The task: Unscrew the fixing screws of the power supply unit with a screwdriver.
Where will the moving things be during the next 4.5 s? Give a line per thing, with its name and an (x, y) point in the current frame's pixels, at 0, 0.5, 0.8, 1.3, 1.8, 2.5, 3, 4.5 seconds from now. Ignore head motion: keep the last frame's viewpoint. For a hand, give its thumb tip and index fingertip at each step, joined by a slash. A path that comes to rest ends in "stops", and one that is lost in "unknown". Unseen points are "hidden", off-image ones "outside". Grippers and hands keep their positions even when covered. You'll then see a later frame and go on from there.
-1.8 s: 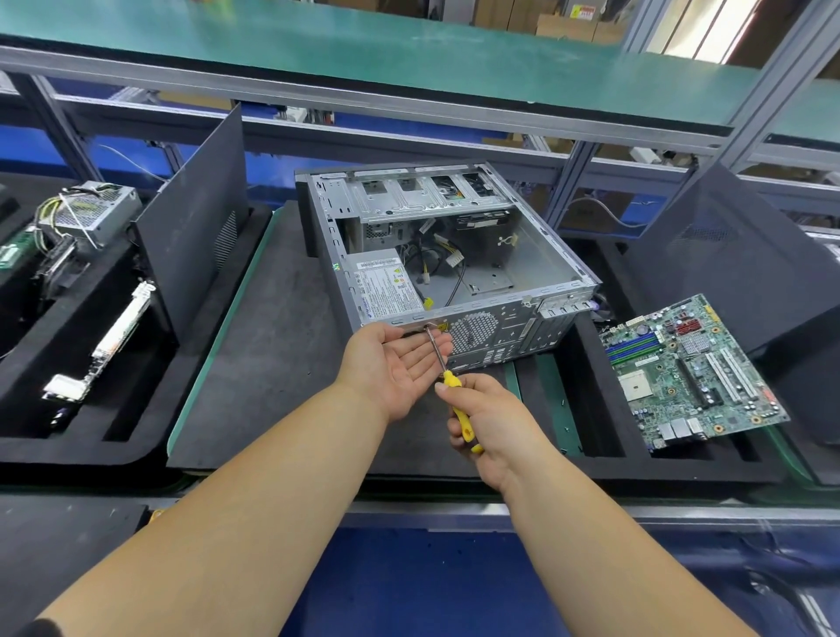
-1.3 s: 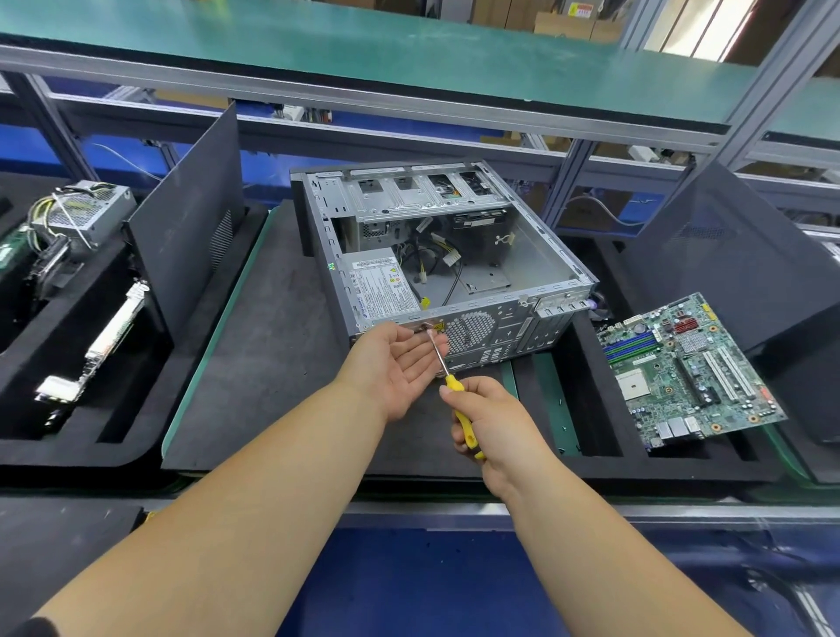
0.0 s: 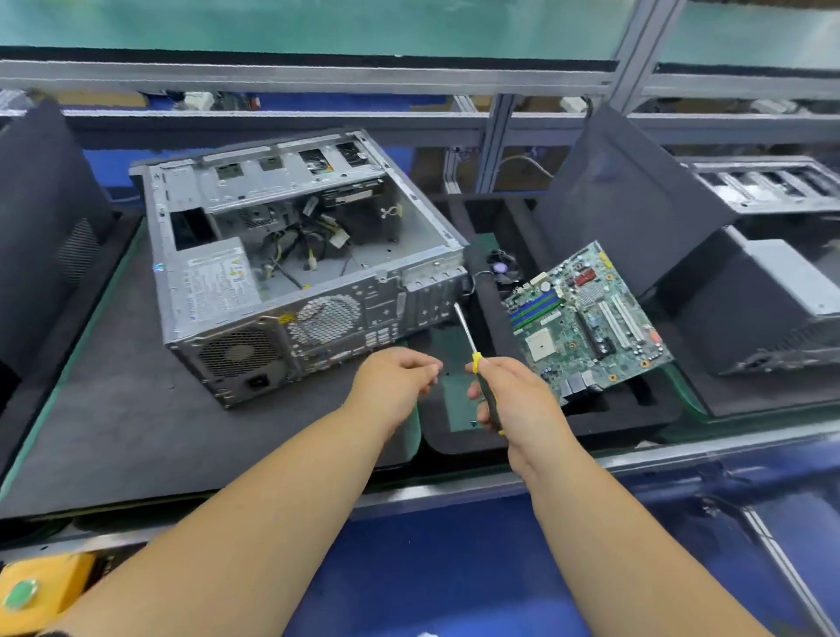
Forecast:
yellow and black screwdriver: (478, 360) (489, 362) (395, 368) (288, 296) (293, 326) (299, 395) (304, 485) (297, 506)
open metal computer case: (299, 253) (299, 253) (299, 253) (301, 248) (291, 266) (297, 319) (298, 316) (290, 335)
left hand: (433, 367)/(442, 367) (441, 372)/(450, 356) (340, 373)/(356, 355) (161, 375)/(170, 300) (126, 416)/(181, 333) (125, 507)/(178, 406) (218, 496)/(166, 428) (219, 478)/(192, 435)
right hand: (478, 359)/(464, 366) (491, 360)/(479, 367) (399, 372)/(381, 377) (286, 319)/(286, 274) (294, 346)/(289, 315) (308, 417)/(301, 371) (295, 504)/(290, 472) (277, 522)/(293, 466)

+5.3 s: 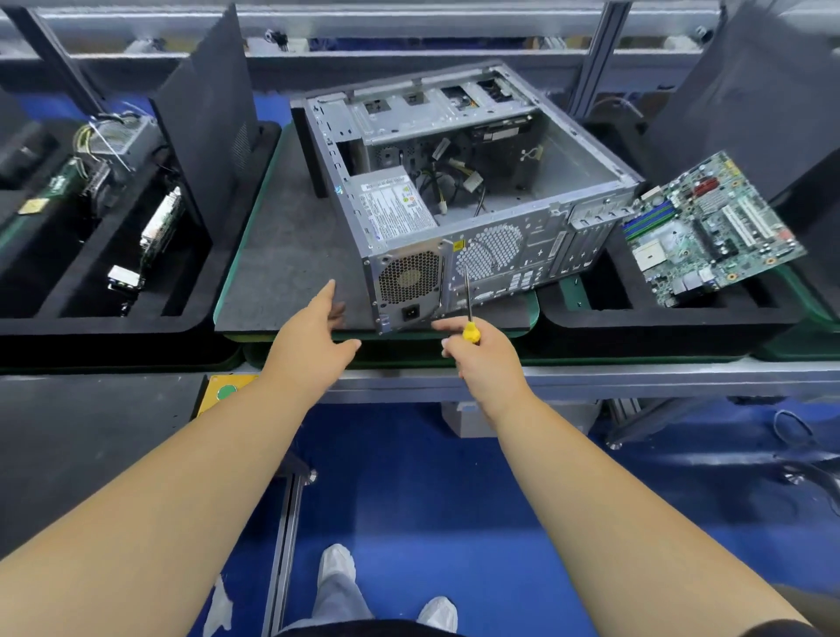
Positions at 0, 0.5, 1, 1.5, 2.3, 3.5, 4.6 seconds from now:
yellow and black screwdriver: (471, 331) (458, 247) (447, 251) (500, 226) (424, 185) (518, 139) (520, 249)
open metal computer case: (462, 188) (460, 179) (462, 180) (452, 179) (406, 148) (386, 125) (386, 125)
left hand: (359, 340)/(328, 274) (401, 278)/(366, 192) (386, 275)/(369, 194) (378, 264)/(362, 187) (301, 222)/(296, 148) (406, 161)/(408, 117) (468, 168)/(476, 140)
right hand: (451, 345)/(434, 326) (444, 257)/(457, 208) (439, 260)/(446, 230) (489, 226)/(486, 201) (414, 189)/(414, 177) (528, 145)/(518, 150) (532, 215)/(534, 223)

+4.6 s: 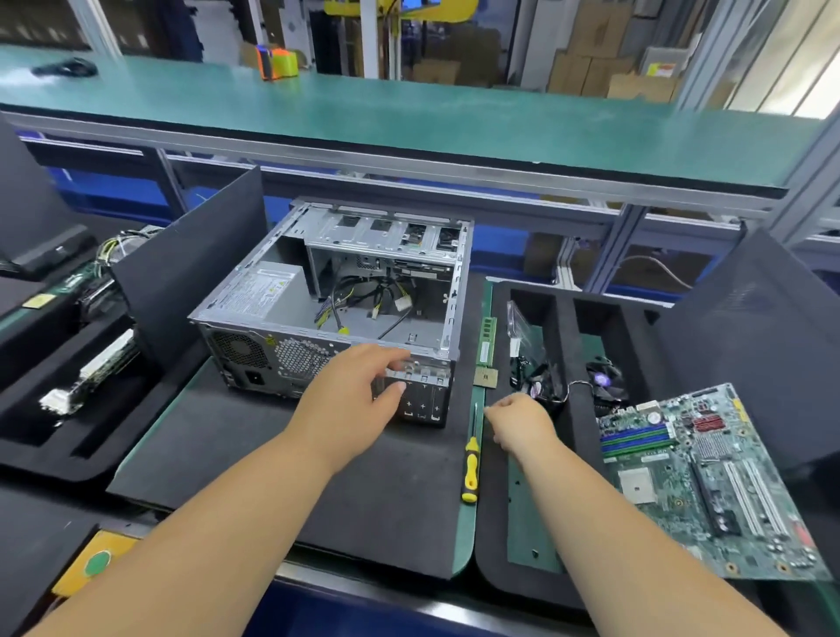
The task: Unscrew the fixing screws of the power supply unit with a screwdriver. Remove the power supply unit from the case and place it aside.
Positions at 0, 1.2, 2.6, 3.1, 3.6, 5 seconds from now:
gray power supply unit with cables: (261, 296) (266, 291) (270, 287) (273, 285) (276, 282) (292, 290)
left hand: (396, 384)/(412, 356) (255, 285)/(258, 245) (257, 276)/(248, 239) (271, 278)/(252, 240) (277, 277)/(249, 239) (281, 272)/(262, 242)
right hand: (493, 417)/(494, 425) (257, 300)/(281, 314) (273, 274)/(317, 293) (280, 279)/(306, 290) (288, 274)/(311, 293) (276, 270)/(350, 282)

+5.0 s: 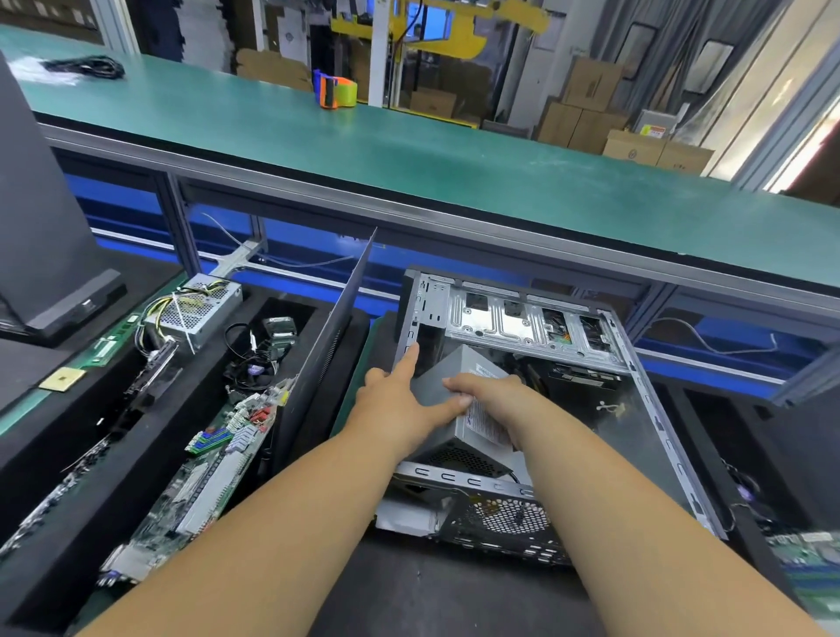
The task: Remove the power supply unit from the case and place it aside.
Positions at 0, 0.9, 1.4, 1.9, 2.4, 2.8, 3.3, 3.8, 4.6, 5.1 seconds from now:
gray power supply unit with cables: (466, 410) (508, 397) (592, 373) (610, 380) (540, 378) (634, 400) (777, 425) (617, 380) (477, 362) (608, 405)
left hand: (468, 394)/(414, 339) (425, 347)/(438, 348) (544, 296)/(561, 363) (603, 355)/(601, 337) (499, 373)/(506, 279) (562, 382)/(625, 362) (747, 422)/(731, 354) (608, 374)/(548, 319) (437, 316)/(459, 328) (572, 271)/(535, 337)
right hand: (441, 380)/(498, 383) (554, 353)/(547, 381) (648, 330)/(608, 350) (697, 364)/(633, 347) (720, 327)/(655, 338) (756, 346)/(710, 342) outside/(775, 352) (811, 355)/(716, 350) (661, 320)/(585, 307) (707, 401)/(611, 387)

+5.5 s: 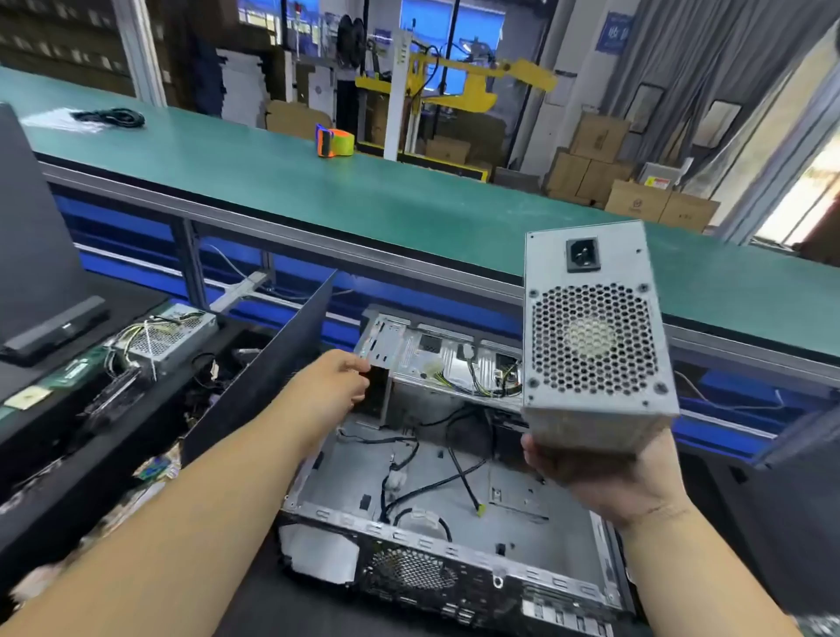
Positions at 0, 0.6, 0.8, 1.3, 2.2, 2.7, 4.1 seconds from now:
gray power supply unit with cables: (595, 339) (565, 323) (553, 353) (434, 381) (476, 426) (664, 459) (760, 461)
left hand: (362, 384)/(372, 376) (423, 324)/(453, 347) (479, 320)/(501, 320) (357, 361)/(413, 381) (419, 414)/(444, 409) (627, 452)/(612, 450) (680, 509)/(672, 473)
right hand: (623, 368)/(561, 369) (631, 358)/(561, 352) (601, 377)/(559, 379) (618, 413)/(606, 403) (699, 395)/(642, 409) outside/(759, 460) (743, 469)/(807, 485)

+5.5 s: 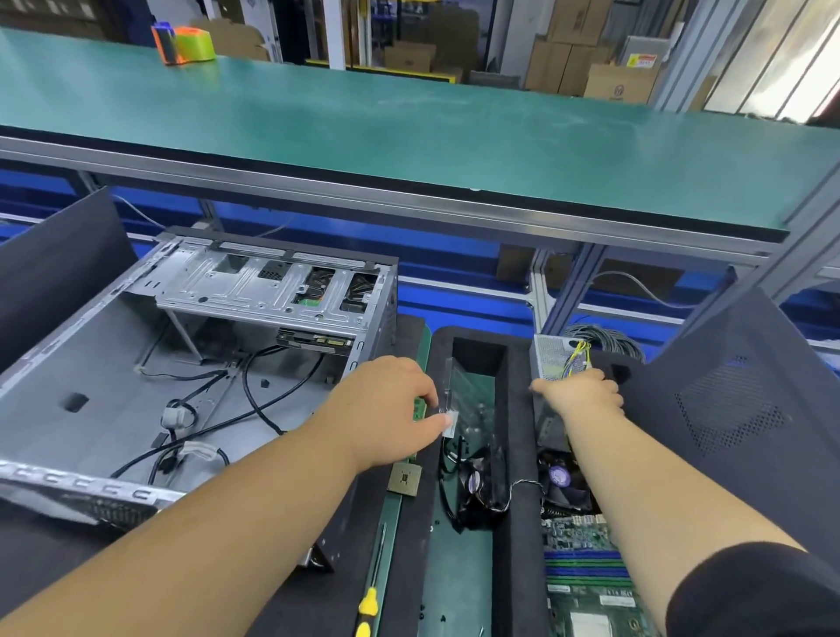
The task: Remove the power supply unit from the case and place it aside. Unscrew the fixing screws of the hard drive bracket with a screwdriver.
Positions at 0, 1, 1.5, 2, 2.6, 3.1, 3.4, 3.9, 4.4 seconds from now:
open metal computer case: (203, 381) (203, 381) (203, 381) (198, 395) (182, 423) (183, 429) (192, 428) stops
gray power supply unit with cables: (562, 368) (568, 388) stops
left hand: (454, 412)/(440, 405) (251, 383)/(269, 373) (0, 444)/(15, 432) (2, 519)/(40, 442) outside (18, 507)/(47, 468) (194, 534)/(211, 494) (265, 568)/(276, 496) (98, 627)/(128, 556)
right hand: (531, 380)/(599, 382) (416, 418)/(421, 418) (243, 439)/(257, 426) (262, 471)/(277, 482) (191, 537)/(197, 552) (258, 447)/(277, 419) (306, 419)/(337, 366) (319, 419)/(333, 383) (386, 437)/(377, 424)

